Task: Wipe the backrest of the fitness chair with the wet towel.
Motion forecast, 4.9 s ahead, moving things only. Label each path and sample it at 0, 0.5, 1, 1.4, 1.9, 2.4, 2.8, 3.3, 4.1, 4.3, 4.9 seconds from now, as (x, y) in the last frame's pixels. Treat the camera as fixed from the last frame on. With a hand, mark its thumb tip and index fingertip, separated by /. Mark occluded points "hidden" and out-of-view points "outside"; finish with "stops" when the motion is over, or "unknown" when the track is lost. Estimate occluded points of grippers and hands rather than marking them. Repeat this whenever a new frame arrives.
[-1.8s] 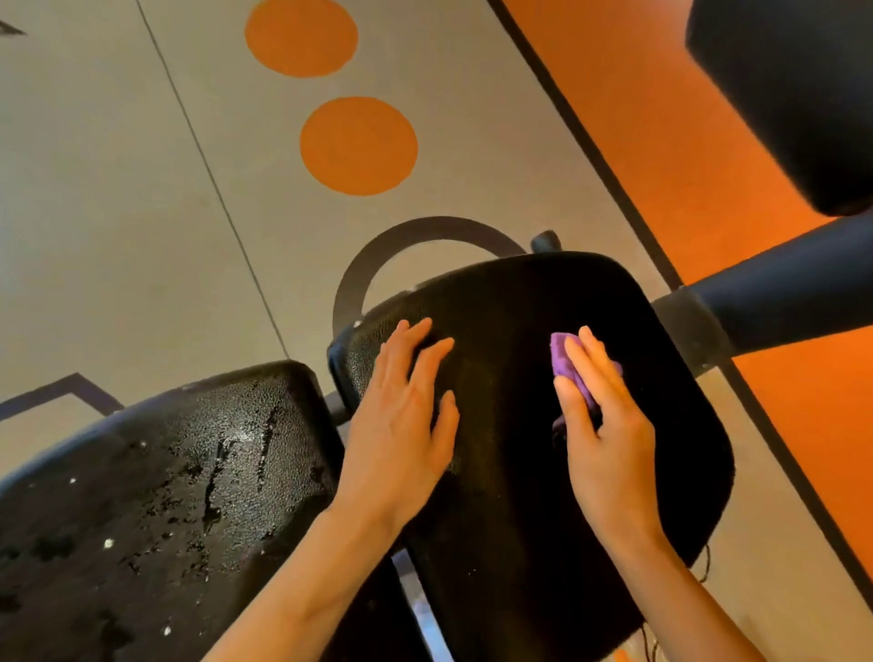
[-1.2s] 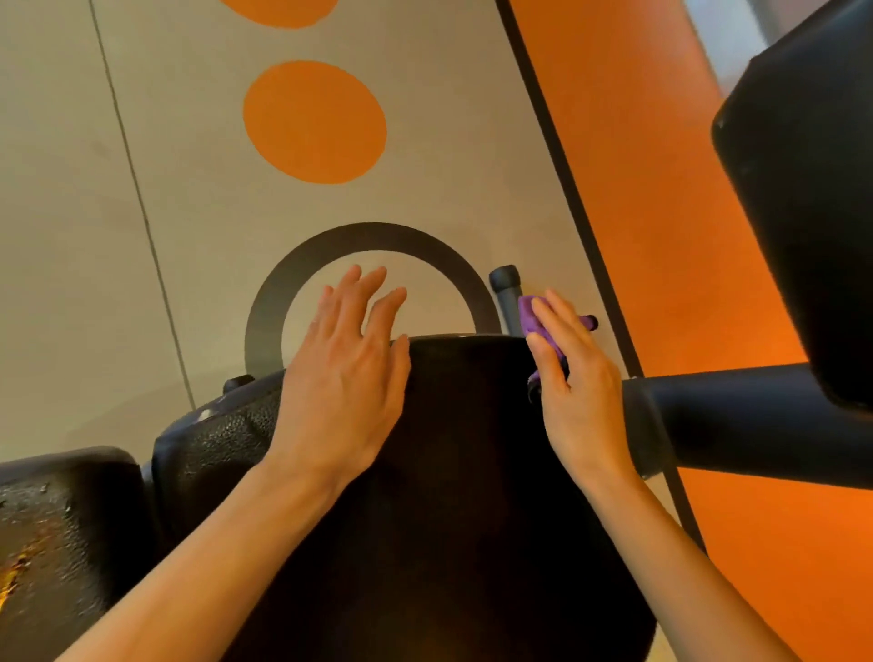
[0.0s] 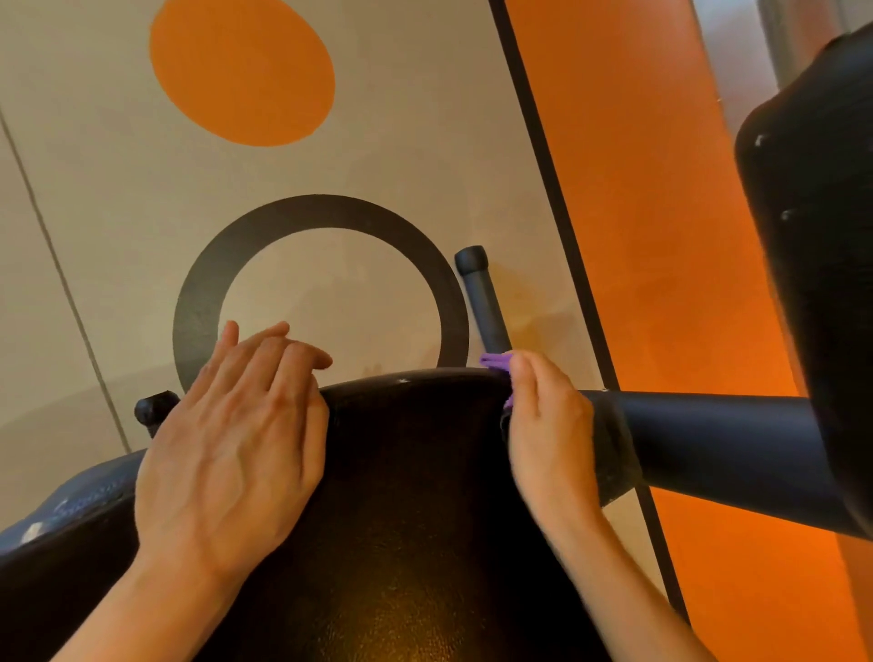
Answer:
purple towel: (505, 369) (428, 360) (451, 377) (410, 378) (376, 377) (184, 432) (127, 452) (105, 494) (22, 547) outside outside
left hand: (312, 382)/(321, 372) (318, 386)/(314, 407) (282, 386)/(299, 373) (55, 455)/(113, 479) (54, 448)/(115, 470) (50, 450)/(112, 472) (49, 443)/(105, 482) outside outside outside outside
right hand: (479, 371)/(454, 368) (406, 361)/(386, 364) (442, 358)/(417, 357) (403, 358)/(383, 361) (386, 364)/(358, 367) (167, 458)/(167, 419) (77, 491)/(86, 451) (83, 511)/(86, 456) (27, 593)/outside outside outside

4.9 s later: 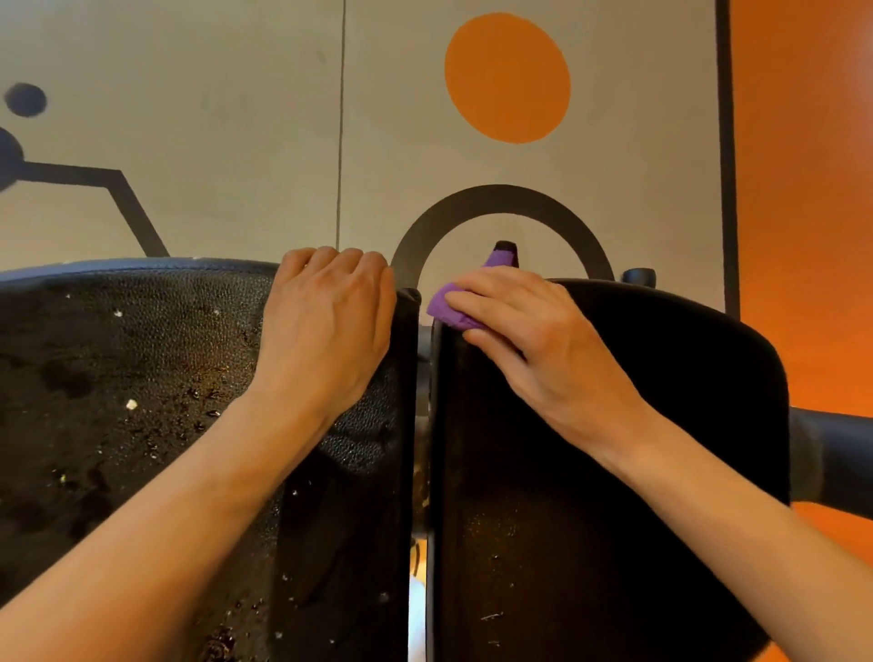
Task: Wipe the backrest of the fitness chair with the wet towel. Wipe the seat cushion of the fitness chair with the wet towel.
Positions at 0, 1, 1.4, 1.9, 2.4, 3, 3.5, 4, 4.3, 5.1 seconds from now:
purple towel: (464, 300) (412, 411) (393, 315) (409, 366) (400, 380) (392, 433) (397, 499) outside outside outside
left hand: (374, 271)/(368, 299) (335, 415)/(354, 330) (308, 438)/(327, 354) (302, 438)/(323, 354) (310, 434)/(324, 354) (243, 558)/(250, 469) (243, 552)/(253, 466) (196, 593)/(232, 510) (149, 615)/(196, 521) (146, 616)/(191, 519)
right hand: (475, 332)/(454, 290) (412, 410)/(440, 374) (376, 343)/(425, 306) (387, 385)/(431, 352) (374, 402)/(415, 367) (363, 476)/(411, 432) (371, 529)/(423, 490) outside/(434, 656) outside outside/(247, 651)

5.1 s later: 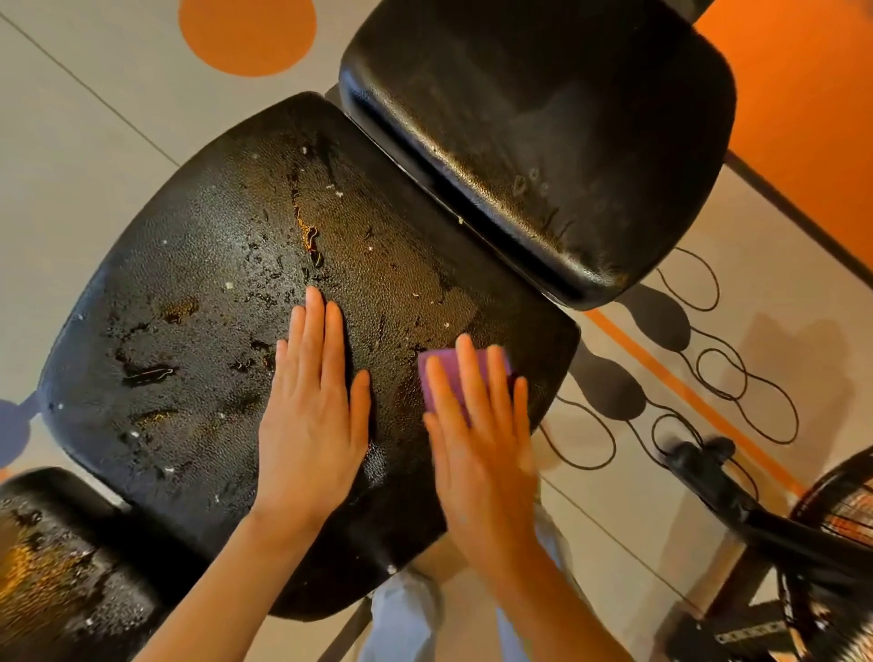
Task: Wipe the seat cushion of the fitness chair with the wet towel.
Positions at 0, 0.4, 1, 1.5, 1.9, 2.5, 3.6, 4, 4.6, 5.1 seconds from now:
purple towel: (457, 375) (452, 353) (416, 343) (409, 332) (423, 291) (377, 245) (287, 217) (328, 141) (293, 205) (303, 123)
left hand: (363, 370)/(329, 304) (363, 371)/(329, 305) (267, 347)/(216, 285) (267, 348)/(215, 288) (266, 348)/(213, 286) (269, 348)/(215, 286) (267, 349)/(216, 289) (186, 336)/(119, 286) stops
right hand: (435, 414)/(443, 358) (432, 391)/(443, 329) (398, 378)/(401, 318) (395, 370)/(388, 312) (406, 317)/(411, 260) (369, 285)/(354, 226) (283, 253)/(267, 195) (301, 154)/(322, 105) (297, 234)/(270, 179) (285, 129)/(298, 80)

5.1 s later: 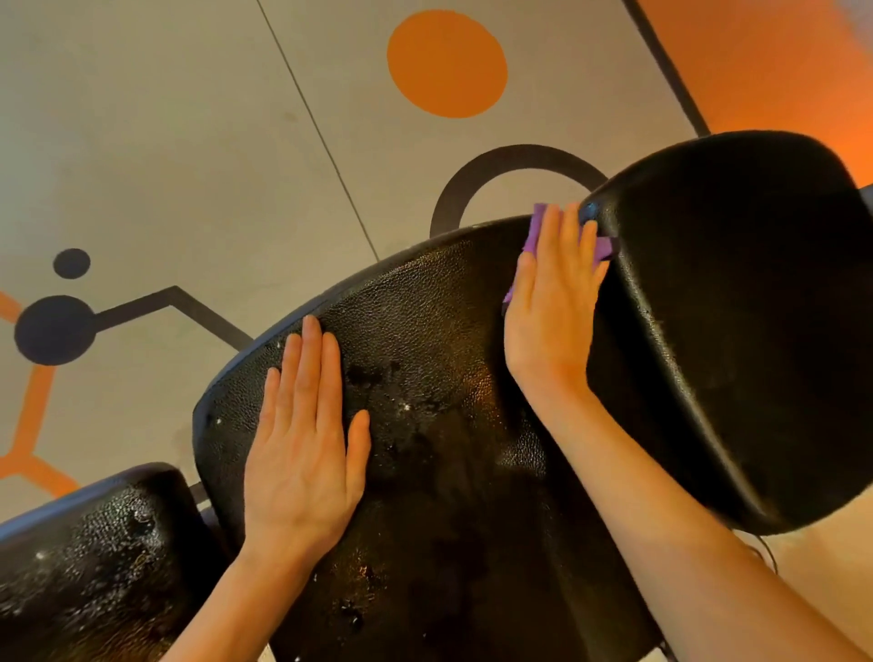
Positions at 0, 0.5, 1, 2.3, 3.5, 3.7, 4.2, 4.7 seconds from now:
purple towel: (551, 248) (484, 265) (526, 387) (370, 381) (382, 558) (406, 390) (433, 482) (370, 607)
left hand: (363, 405)/(327, 330) (362, 406)/(326, 331) (362, 406)/(324, 332) (307, 451)/(252, 383) (284, 508)/(245, 434) (283, 508)/(246, 435) (295, 532)/(260, 451) (309, 581)/(287, 499)
right hand: (537, 250)/(562, 208) (465, 284)/(486, 226) (501, 424)/(515, 360) (364, 427)/(342, 362) (370, 614)/(352, 540) (382, 421)/(406, 357) (396, 523)/(429, 459) outside/(356, 582)

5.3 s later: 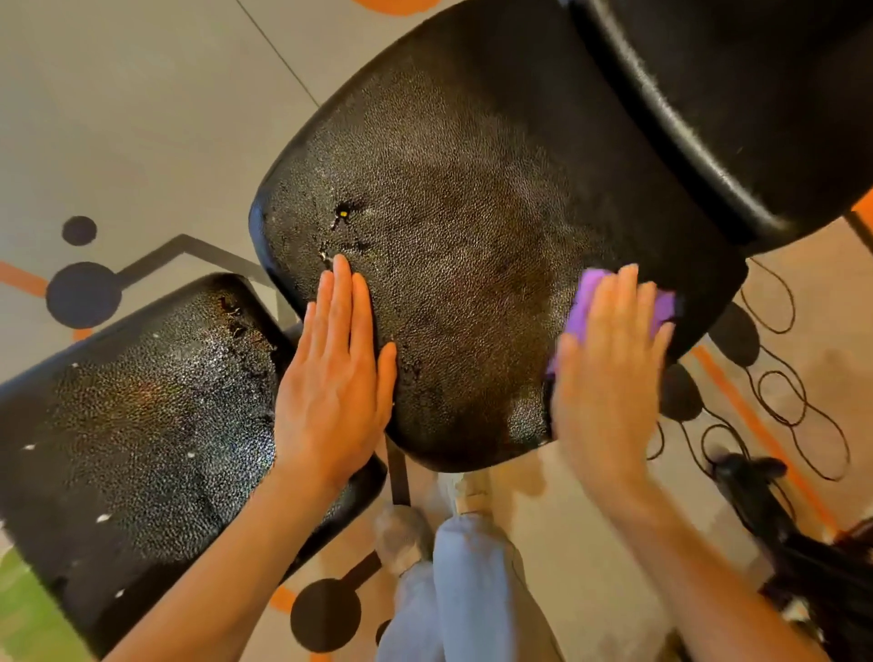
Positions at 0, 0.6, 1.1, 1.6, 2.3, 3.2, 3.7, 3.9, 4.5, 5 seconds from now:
purple towel: (607, 311) (413, 384) (422, 392) (380, 363) (256, 217) (371, 360) (282, 129) (340, 80) outside outside
left hand: (389, 341)/(351, 273) (263, 350)/(211, 284) (258, 352)/(206, 289) (257, 354)/(206, 290) (257, 351)/(212, 294) (256, 353)/(216, 292) (277, 265)/(230, 207) (313, 186)/(265, 137) (317, 68)/(294, 74) (310, 79)/(322, 114)
right hand: (579, 334)/(619, 279) (425, 432)/(394, 375) (443, 442)/(388, 401) (392, 419)/(347, 379) (260, 271)/(250, 243) (375, 413)/(344, 374) (297, 176)/(259, 140) (357, 126)/(318, 76) outside outside

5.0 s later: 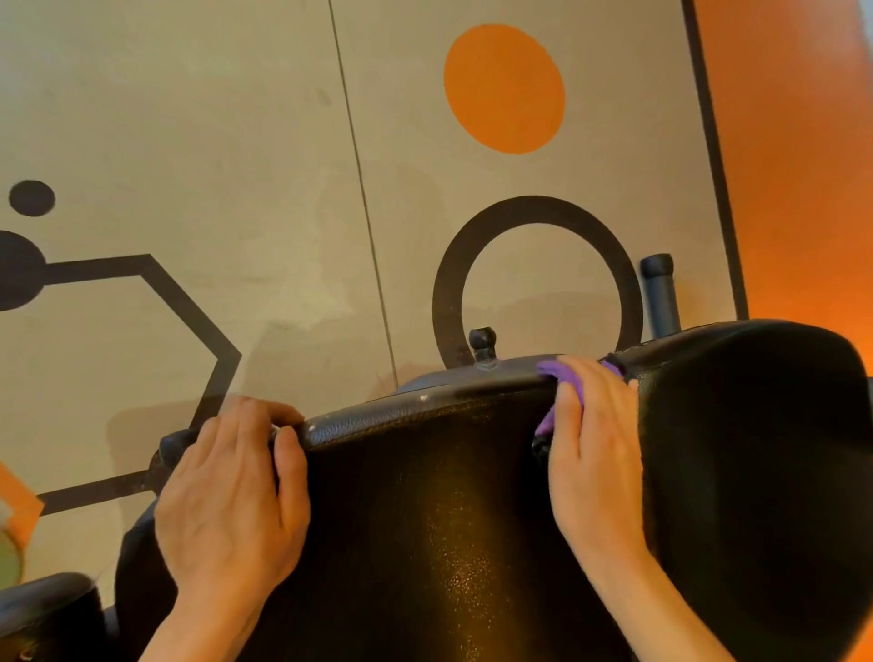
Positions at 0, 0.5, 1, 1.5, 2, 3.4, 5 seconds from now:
purple towel: (566, 386) (471, 385) (442, 404) (491, 405) (431, 409) (128, 506) outside
left hand: (283, 416)/(289, 420) (284, 420)/(289, 425) (284, 425)/(289, 429) (283, 423)/(285, 430) (192, 451)/(222, 437) (38, 582)/(57, 579) outside
right hand: (582, 379)/(560, 353) (455, 387)/(439, 375) (439, 405)/(424, 376) (496, 393)/(472, 360) (428, 391)/(418, 380) (89, 543)/(133, 519) outside

